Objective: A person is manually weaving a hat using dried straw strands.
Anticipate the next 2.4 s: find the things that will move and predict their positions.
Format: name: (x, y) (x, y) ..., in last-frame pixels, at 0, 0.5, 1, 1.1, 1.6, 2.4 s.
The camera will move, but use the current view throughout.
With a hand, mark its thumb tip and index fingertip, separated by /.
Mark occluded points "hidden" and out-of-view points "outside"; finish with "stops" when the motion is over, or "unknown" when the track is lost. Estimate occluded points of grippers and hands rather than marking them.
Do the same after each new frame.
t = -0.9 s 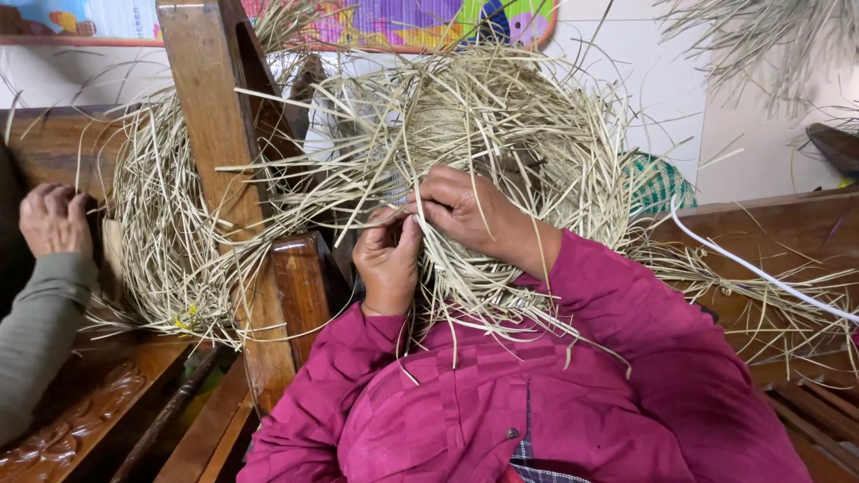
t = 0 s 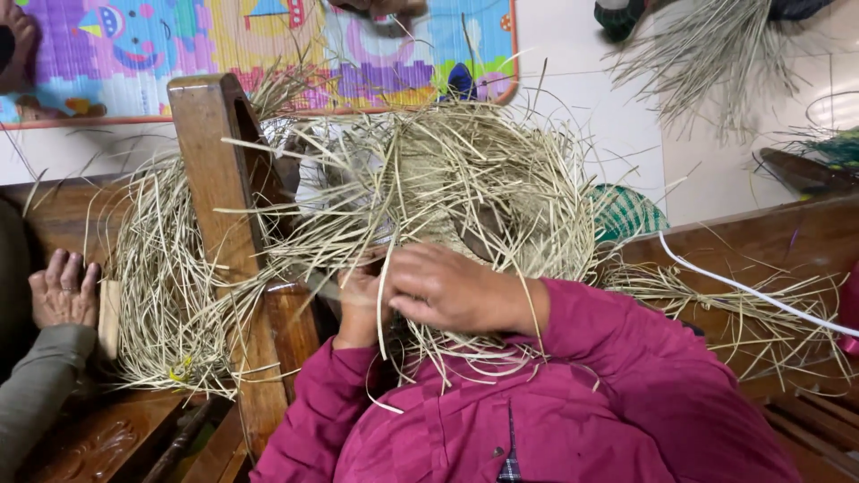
left hand: (404, 245)/(398, 240) (408, 257)/(391, 268) (390, 251)/(390, 240) (390, 254)/(394, 244) (398, 245)/(403, 245) (382, 262)/(383, 263)
right hand: (390, 299)/(386, 296) (358, 358)/(362, 348) (417, 249)/(397, 247) (398, 250)/(387, 246) (419, 262)/(410, 261) (558, 288)/(540, 280)

